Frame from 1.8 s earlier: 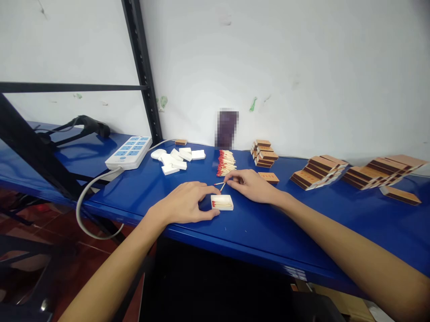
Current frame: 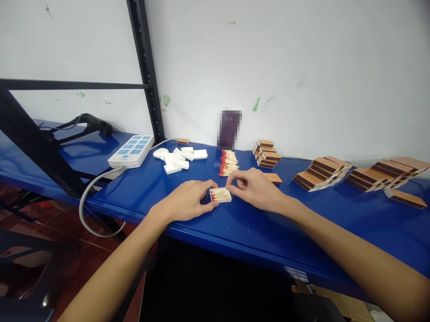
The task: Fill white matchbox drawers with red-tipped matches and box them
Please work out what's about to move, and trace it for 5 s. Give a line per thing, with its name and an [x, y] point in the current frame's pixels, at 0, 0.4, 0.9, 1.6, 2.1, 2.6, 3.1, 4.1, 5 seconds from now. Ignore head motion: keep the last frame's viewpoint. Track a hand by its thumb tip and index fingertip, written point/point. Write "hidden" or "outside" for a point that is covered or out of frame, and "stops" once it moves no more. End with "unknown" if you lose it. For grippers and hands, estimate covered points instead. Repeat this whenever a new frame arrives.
red-tipped match: hidden hidden hidden [225, 178] [225, 181] [225, 181] [226, 183] [219, 192] hidden
right hand: [229, 185]/[231, 190] [233, 177]/[231, 176] [232, 177]/[229, 175] [232, 179]/[230, 181] [231, 180]/[232, 182] [231, 180]/[231, 184] [233, 183]/[233, 187] [224, 190]/[223, 194] [232, 178]/[234, 183]

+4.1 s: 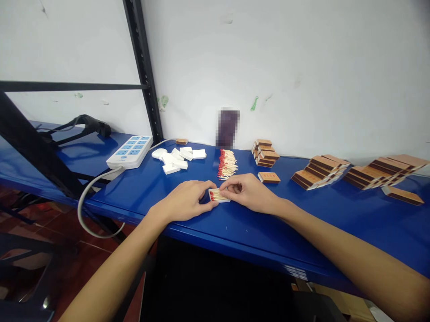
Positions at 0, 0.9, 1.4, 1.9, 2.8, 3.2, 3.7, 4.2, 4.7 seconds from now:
red-tipped match: hidden [224, 179] [217, 192] hidden hidden hidden hidden hidden hidden
red-tipped match: hidden hidden hidden [225, 177] [220, 188] [218, 189] [219, 188] hidden hidden
right hand: [222, 189]/[221, 193] [231, 178]/[232, 183] [220, 191]/[223, 196] [232, 177]/[234, 179] [228, 191]/[231, 196] [226, 188]/[227, 189] [228, 177]/[227, 180] [218, 192]/[217, 197] [219, 195]/[215, 199]

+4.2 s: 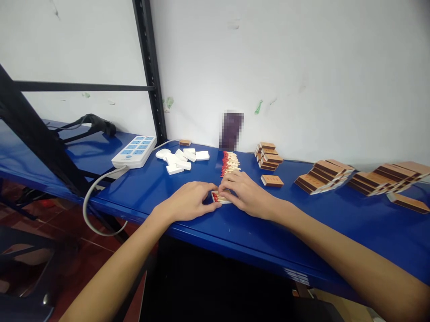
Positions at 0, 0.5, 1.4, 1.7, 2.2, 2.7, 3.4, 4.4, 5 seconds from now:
left hand: [223, 204]/[217, 199] [222, 204]/[220, 196] [222, 204]/[222, 192] [221, 204]/[222, 192] [221, 205]/[221, 192] [221, 203]/[222, 192] [222, 203]/[221, 193] stops
right hand: [221, 193]/[220, 198] [223, 196]/[218, 200] [244, 181]/[240, 181] [240, 181]/[242, 186] [231, 183]/[232, 187] [234, 177]/[236, 179] [234, 186]/[236, 190] [240, 183]/[235, 180] [234, 188]/[237, 192]

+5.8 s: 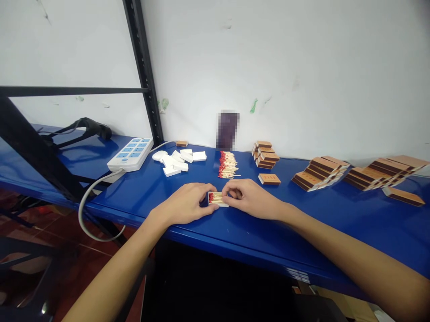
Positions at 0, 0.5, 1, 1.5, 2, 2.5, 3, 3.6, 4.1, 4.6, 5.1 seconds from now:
orange-brown matchbox sleeve: [270, 179] [270, 179] [270, 179] [270, 179] [270, 179] [270, 179] [270, 179] [270, 179] [238, 204] [226, 199] [301, 164]
red-tipped match: hidden hidden hidden hidden [235, 177] [237, 181] [220, 195] hidden hidden hidden hidden
left hand: [219, 206]/[218, 195] [219, 206]/[217, 196] [219, 206]/[217, 195] [219, 205]/[217, 195] [220, 205]/[217, 195] [220, 206]/[217, 195] [219, 205]/[218, 195] [217, 207]/[221, 190] [218, 207]/[222, 193] [221, 211]/[225, 192] [221, 202]/[224, 187]
right hand: [223, 198]/[225, 202] [228, 186]/[228, 189] [228, 177]/[231, 180] [240, 175]/[240, 178] [241, 177]/[241, 179] [245, 183]/[248, 186] [230, 201]/[231, 204] [267, 182]/[260, 173] [235, 210]/[232, 196] [222, 208]/[224, 199] [293, 165]/[296, 161]

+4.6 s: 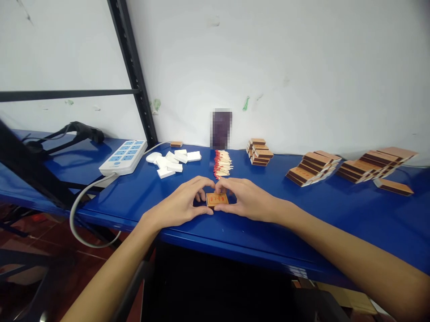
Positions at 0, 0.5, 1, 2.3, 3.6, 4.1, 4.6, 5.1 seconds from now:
orange-brown matchbox sleeve: [218, 200] [293, 161] [308, 161] hidden hidden hidden hidden hidden
white matchbox drawer: [174, 166] [174, 166] [175, 165] [224, 196] [217, 195] [217, 195] [216, 190] [215, 191]
red-tipped match: hidden hidden hidden hidden [227, 179] [215, 198] stops
left hand: [216, 212]/[220, 192] [216, 202]/[218, 187] [184, 179]/[182, 169] [230, 190]/[228, 196] [214, 182]/[215, 182] [216, 205]/[218, 193] [214, 200]/[217, 187] [211, 200]/[216, 189]
right hand: [218, 209]/[219, 199] [287, 161]/[289, 157] [298, 167]/[300, 170] [230, 179]/[231, 177] [237, 181]/[239, 183] [223, 196]/[227, 200] [234, 178]/[233, 179] [231, 182]/[233, 184]

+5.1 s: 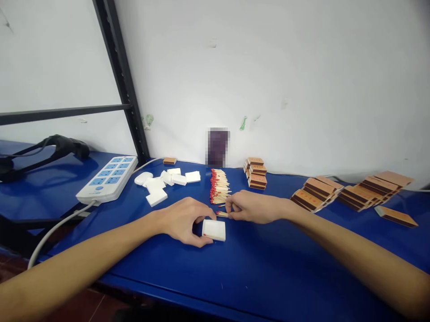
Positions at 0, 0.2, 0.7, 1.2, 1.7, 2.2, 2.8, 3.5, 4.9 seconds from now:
white matchbox drawer: [214, 230] [214, 228] [212, 219] [211, 219] [210, 223] [212, 227] [212, 222] [212, 222] [211, 215]
red-tipped match: hidden hidden hidden hidden [222, 214] [221, 214] [214, 220] hidden hidden
left hand: [209, 242]/[215, 226] [209, 241]/[214, 226] [210, 231]/[214, 216] [207, 226]/[212, 214] [206, 233]/[211, 218] [206, 239]/[210, 222] [208, 231]/[211, 218] [207, 234]/[211, 219] [210, 227]/[210, 213]
right hand: [231, 216]/[234, 218] [228, 216]/[234, 220] [226, 221]/[228, 225] [228, 214]/[227, 216] [230, 210]/[225, 212] [229, 209]/[231, 216] [222, 221]/[221, 225] [226, 213]/[229, 221] [224, 205]/[228, 212]

